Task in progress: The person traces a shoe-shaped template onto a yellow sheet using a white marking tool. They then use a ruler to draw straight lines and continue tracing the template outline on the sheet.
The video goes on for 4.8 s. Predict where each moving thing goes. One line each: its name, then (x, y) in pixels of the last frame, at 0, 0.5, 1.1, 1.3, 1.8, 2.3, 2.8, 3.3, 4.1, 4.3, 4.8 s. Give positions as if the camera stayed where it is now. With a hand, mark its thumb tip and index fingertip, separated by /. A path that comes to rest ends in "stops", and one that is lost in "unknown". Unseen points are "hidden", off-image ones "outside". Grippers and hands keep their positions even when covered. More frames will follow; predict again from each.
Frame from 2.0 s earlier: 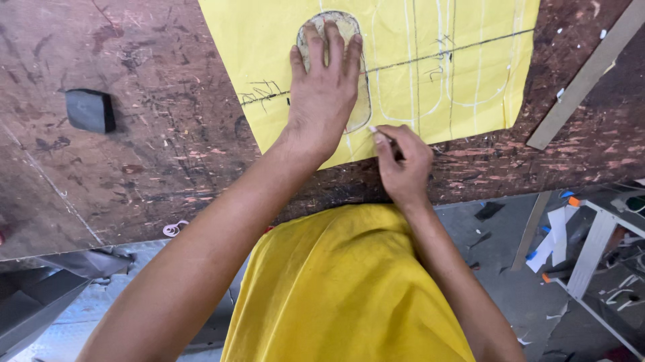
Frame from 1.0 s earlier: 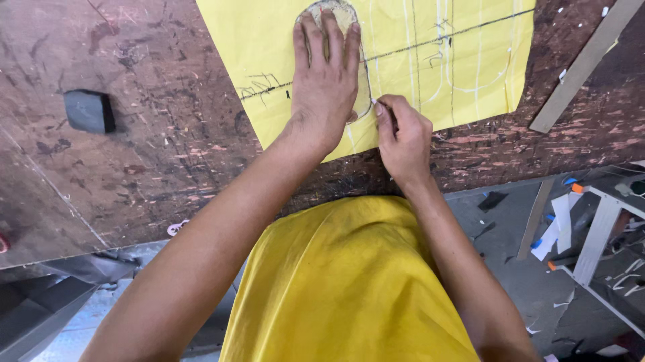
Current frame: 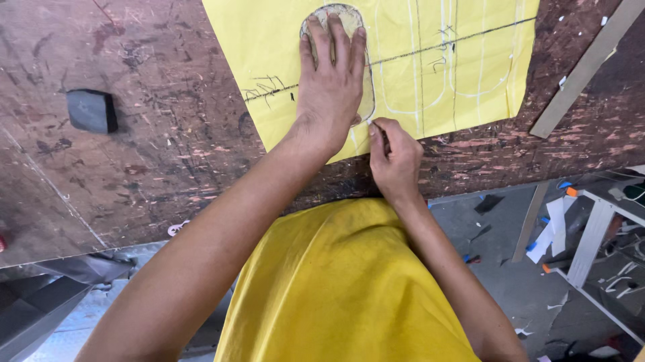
oval shoe-shaped template: (338, 65) (337, 64) (336, 65) (337, 64) (336, 70) (333, 66) (332, 74) (333, 71) (331, 62) (329, 62) (327, 58)
small white chalk stick: (371, 123) (355, 130) (355, 130) (370, 120) (404, 85) (363, 16) (331, 5) (319, 4) (293, 10) (289, 15) outside
left hand: (348, 120)/(354, 26) (348, 116)/(355, 24) (346, 117)/(354, 25) (346, 116)/(354, 24) (350, 118)/(354, 25) (342, 104)/(345, 24) (342, 89)/(342, 31) (343, 88)/(340, 36) (344, 90)/(335, 30) (348, 88)/(336, 31) (348, 75)/(331, 14)
right hand: (372, 125)/(374, 121) (357, 135)/(359, 129) (360, 133)/(361, 127) (373, 126)/(375, 121) (409, 92)/(409, 78) (372, 17)/(373, 10) (343, 2)/outside (328, 0)/outside outside (293, 7)/outside outside

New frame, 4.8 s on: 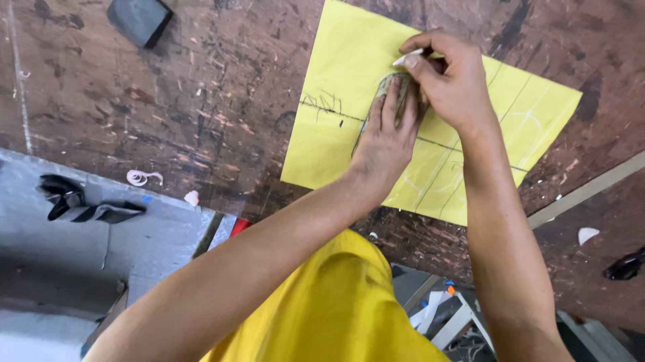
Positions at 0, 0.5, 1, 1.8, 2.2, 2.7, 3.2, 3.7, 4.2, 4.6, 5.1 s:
oval shoe-shaped template: (388, 123) (388, 122) (387, 120) (388, 120) (389, 120) (392, 115) (393, 118) (398, 122) (393, 124) (392, 125) (408, 126)
small white chalk stick: (405, 58) (402, 72) (395, 72) (384, 77) (387, 76) (382, 83) (467, 63) (438, 100) (412, 133) (394, 156) hidden
left hand: (394, 145)/(416, 98) (394, 150)/(409, 105) (394, 149)/(410, 104) (394, 150)/(408, 107) (393, 151)/(410, 107) (393, 154)/(410, 111) (391, 151)/(416, 102) (397, 156)/(421, 100) (402, 103)/(412, 102) (408, 108)/(412, 105) (402, 108)/(410, 112)
right hand: (411, 63)/(407, 56) (412, 71)/(413, 64) (401, 70)/(403, 63) (392, 71)/(395, 64) (395, 70)/(398, 65) (388, 79)/(390, 73) (471, 70)/(468, 71) (392, 176)/(398, 163) (389, 167)/(398, 149) (393, 161)/(400, 141) (381, 120)/(383, 113)

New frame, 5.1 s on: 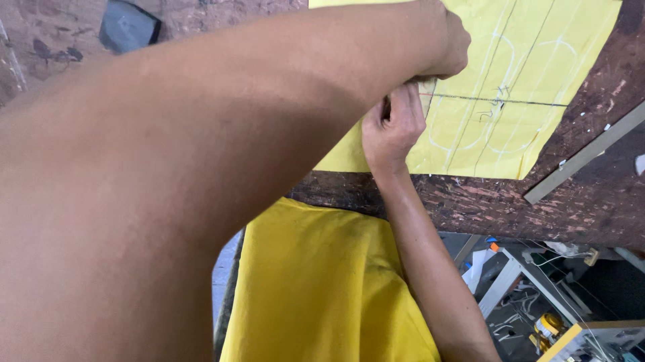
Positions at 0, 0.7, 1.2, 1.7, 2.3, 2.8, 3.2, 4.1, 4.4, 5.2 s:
oval shoe-shaped template: (415, 88) (407, 88) (410, 91) (400, 92) (403, 94) (400, 98) (396, 98) (393, 94) stops
small white chalk stick: hidden hidden hidden (366, 118) (369, 139) (394, 150) (390, 151) (378, 140) (368, 133) (364, 129)
left hand: (405, 71)/(416, 73) (401, 79)/(418, 71) (395, 88)/(420, 73) (388, 92)/(422, 68) (370, 103)/(416, 71) (360, 106)/(416, 69) stops
right hand: (383, 94)/(383, 86) (382, 107)/(382, 105) (381, 108)/(384, 105) (369, 129)/(371, 124) (373, 150)/(374, 144) (400, 158)/(403, 154) (397, 159)/(399, 155) (385, 145)/(386, 143) (375, 139)/(378, 135) (370, 133)/(373, 132)

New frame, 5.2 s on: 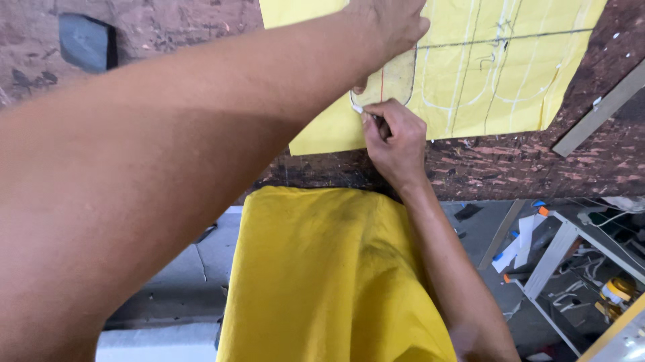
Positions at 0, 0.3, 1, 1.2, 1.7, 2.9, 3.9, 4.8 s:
oval shoe-shaped template: (385, 64) (385, 63) (384, 61) (382, 61) (384, 60) (194, 24) outside outside
small white chalk stick: (359, 110) (371, 116) (381, 116) (370, 116) (392, 98) (474, 158) hidden hidden
yellow marked sheet: (425, 48) (425, 48) (425, 48) (425, 48) (425, 48) (468, 25) (513, 10) (450, 21)
left hand: (353, 89)/(408, 27) (354, 87)/(409, 25) (355, 85)/(408, 23) (353, 84)/(407, 22) (353, 81)/(405, 19) (277, 72)/(254, 14) (310, 57)/(290, 12) (394, 67)/(398, 11)
right hand: (366, 113)/(369, 110) (377, 120)/(380, 119) (386, 122)/(389, 120) (375, 120)/(379, 117) (399, 101)/(401, 98) (490, 137)/(489, 116) outside (537, 87)/(586, 46)

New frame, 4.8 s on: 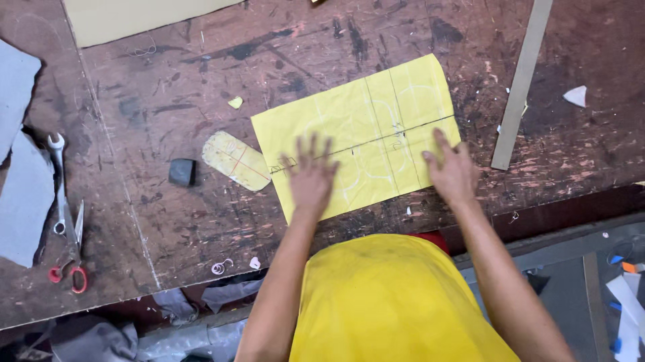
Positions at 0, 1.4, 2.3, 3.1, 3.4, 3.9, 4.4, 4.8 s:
small white chalk stick: hidden hidden (470, 126) (504, 120) (480, 141) stops
yellow marked sheet: (361, 139) (328, 144) (330, 139) (330, 139) (330, 139) (319, 156) (317, 169) (370, 118)
long gray-beige ruler strip: (524, 70) (524, 70) (518, 46) (519, 56) stops
left hand: (338, 165)/(329, 141) (429, 165)/(424, 137) (436, 168)/(423, 117) (358, 256)/(331, 241) outside outside (158, 336)/(126, 321) (371, 171)/(356, 128)
right hand: (423, 154)/(437, 129) (437, 155)/(445, 141) (514, 116)/(537, 78) (506, 116)/(503, 108) (419, 183)/(412, 177) (370, 236)/(356, 233) (428, 141)/(425, 123) (443, 147)/(466, 119)

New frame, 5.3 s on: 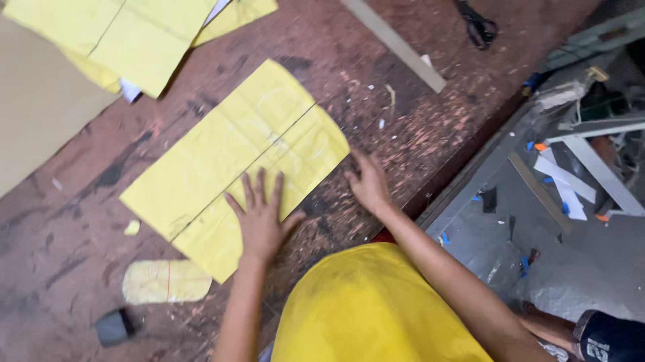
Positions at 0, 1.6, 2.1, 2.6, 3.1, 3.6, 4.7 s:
yellow marked sheet: (240, 169) (248, 182) stops
white triangular chalk piece: (426, 60) (398, 92) (193, 314) (172, 314) (198, 284) (198, 274) (191, 274)
left hand: (302, 213)/(275, 171) (217, 290)/(207, 281) (280, 263)/(279, 256) (267, 267)/(263, 257) (265, 259)/(259, 252) (269, 255)/(263, 239) (270, 256)/(263, 239)
right hand: (348, 175)/(354, 148) (433, 108)/(433, 99) (293, 256)/(290, 245) (283, 248)/(277, 236) (285, 243)/(281, 230) (281, 241)/(277, 233) (282, 245)/(268, 236)

